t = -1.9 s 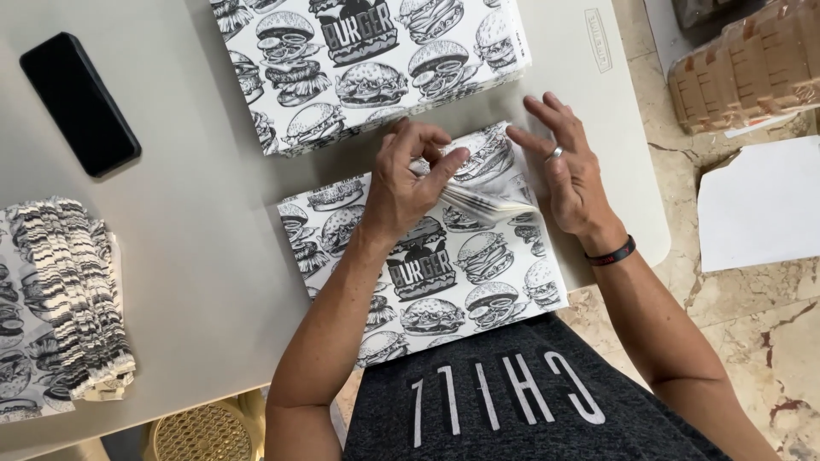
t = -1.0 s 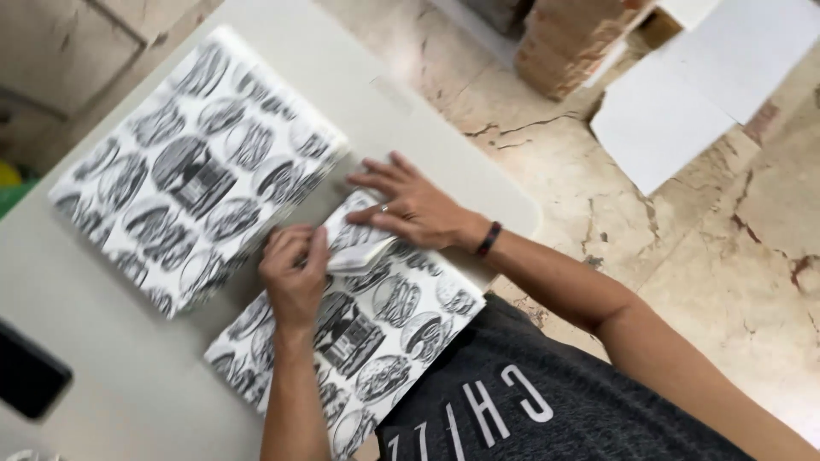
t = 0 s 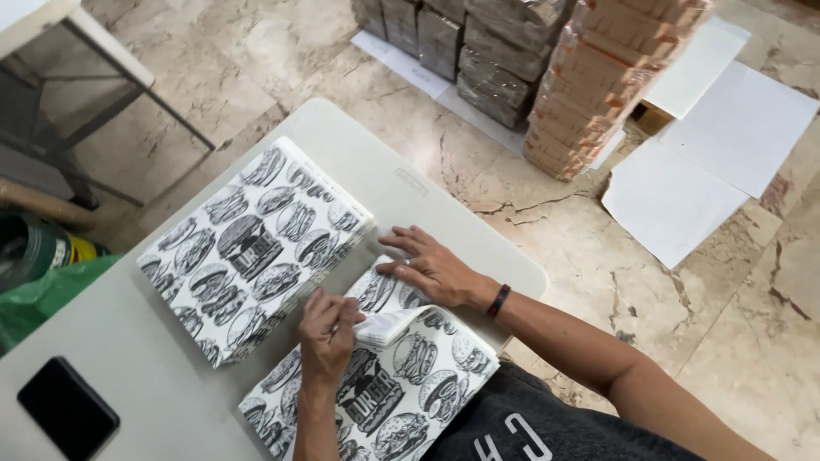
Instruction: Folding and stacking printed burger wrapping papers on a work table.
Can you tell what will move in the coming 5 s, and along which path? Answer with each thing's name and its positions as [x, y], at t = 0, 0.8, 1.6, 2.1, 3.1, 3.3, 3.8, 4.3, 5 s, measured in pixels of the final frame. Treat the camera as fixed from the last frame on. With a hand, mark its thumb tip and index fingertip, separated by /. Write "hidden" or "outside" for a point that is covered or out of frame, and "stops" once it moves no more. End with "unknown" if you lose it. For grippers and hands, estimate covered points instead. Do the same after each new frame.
left hand: [354, 306]/[362, 318] [373, 297]/[367, 318] [365, 295]/[368, 318] [370, 293]/[360, 316] [367, 291]/[357, 318] [369, 293]/[357, 321] [363, 292]/[364, 321] [367, 290]/[357, 320] [370, 307]/[366, 287]
right hand: [397, 273]/[374, 271] [405, 284]/[378, 283] [404, 272]/[377, 265] [403, 272]/[382, 270] [402, 272]/[381, 272] [398, 281]/[376, 279] [406, 265]/[384, 269] [399, 279]/[378, 279] [416, 279]/[380, 264]

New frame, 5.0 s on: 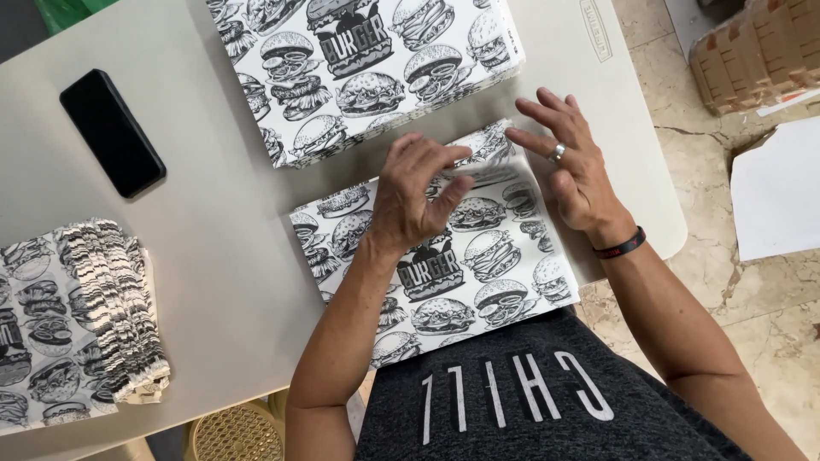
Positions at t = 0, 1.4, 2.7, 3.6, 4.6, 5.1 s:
left hand: [473, 184]/[472, 153] [456, 182]/[473, 199] [475, 170]/[450, 193] [471, 164]/[450, 190] [466, 160]/[454, 182] [455, 164]/[447, 188]
right hand: [558, 181]/[507, 133] [544, 158]/[507, 133] [525, 161]/[495, 139] [527, 161]/[494, 143] [528, 162]/[495, 148] [542, 157]/[503, 147]

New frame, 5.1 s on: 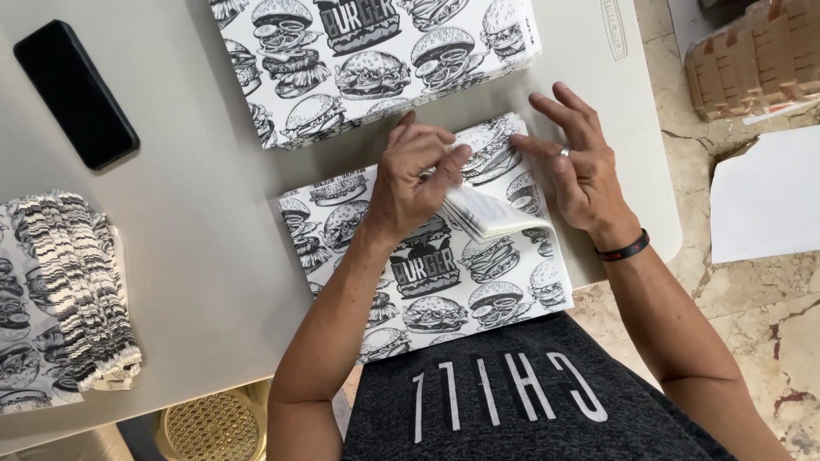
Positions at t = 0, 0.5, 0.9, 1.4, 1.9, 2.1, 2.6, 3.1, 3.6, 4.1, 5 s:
left hand: [465, 160]/[452, 183] [475, 160]/[454, 182] [471, 164]/[456, 183] [475, 157]/[458, 175] [480, 168]/[461, 165] [467, 163]/[454, 185] [479, 161]/[457, 181] [482, 170]/[462, 173] [479, 156]/[451, 181] [481, 166]/[463, 143] [484, 166]/[464, 159]
right hand: [558, 160]/[514, 144] [536, 172]/[500, 151] [556, 160]/[514, 144] [535, 171]/[499, 151] [570, 156]/[524, 138] [560, 157]/[517, 145] [537, 170]/[499, 149] [562, 162]/[518, 143] [543, 160]/[507, 138] [576, 157]/[525, 137] [564, 163]/[516, 141]

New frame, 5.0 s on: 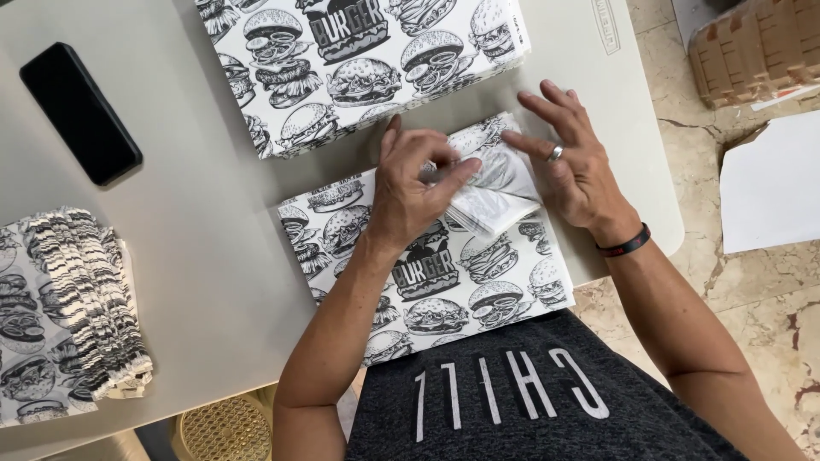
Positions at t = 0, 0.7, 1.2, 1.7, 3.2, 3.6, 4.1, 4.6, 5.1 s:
left hand: [476, 168]/[455, 161] [468, 158]/[440, 184] [472, 170]/[445, 193] [470, 157]/[445, 183] [472, 159]/[443, 186] [464, 155]/[461, 156] [471, 171]/[442, 195] [474, 168]/[441, 183] [471, 162]/[441, 184]
right hand: [553, 162]/[506, 141] [521, 174]/[483, 148] [539, 153]/[499, 138] [543, 166]/[499, 138] [515, 162]/[521, 161] [504, 178]/[511, 181] [520, 160]/[496, 139] [559, 159]/[507, 133] [527, 158]/[494, 140]

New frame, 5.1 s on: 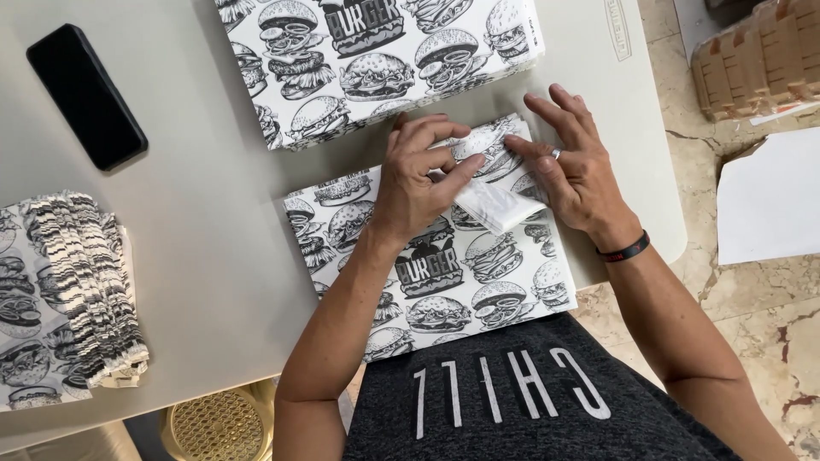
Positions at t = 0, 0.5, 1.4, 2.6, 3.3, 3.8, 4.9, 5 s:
right hand: [539, 158]/[506, 140] [571, 156]/[520, 136] [552, 168]/[506, 143] [564, 152]/[519, 140] [541, 175]/[496, 158] [548, 156]/[511, 144] [546, 158]/[507, 145] [545, 161]/[504, 150]

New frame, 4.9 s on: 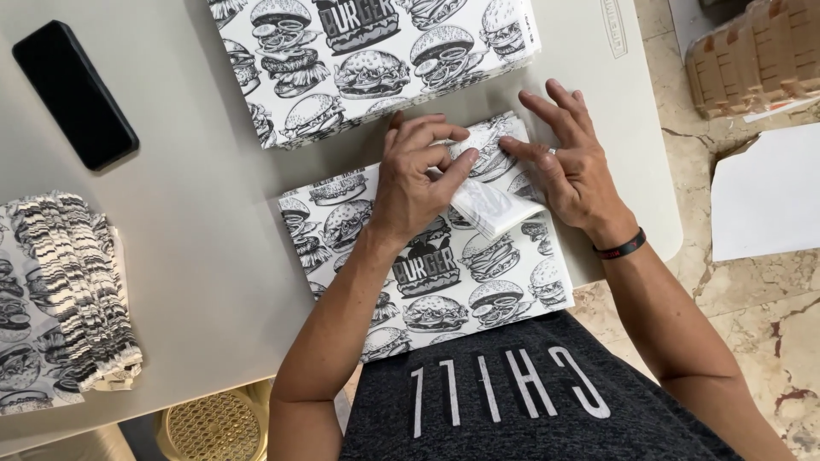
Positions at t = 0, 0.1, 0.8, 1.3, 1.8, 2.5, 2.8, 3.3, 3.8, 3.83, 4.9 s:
right hand: [542, 155]/[503, 143] [541, 158]/[499, 147] [549, 150]/[509, 139] [581, 158]/[519, 133] [571, 153]/[518, 137] [543, 168]/[496, 146] [566, 150]/[515, 139] [541, 168]/[496, 157] [568, 153]/[517, 139] [565, 153]/[516, 139] [551, 154]/[510, 141]

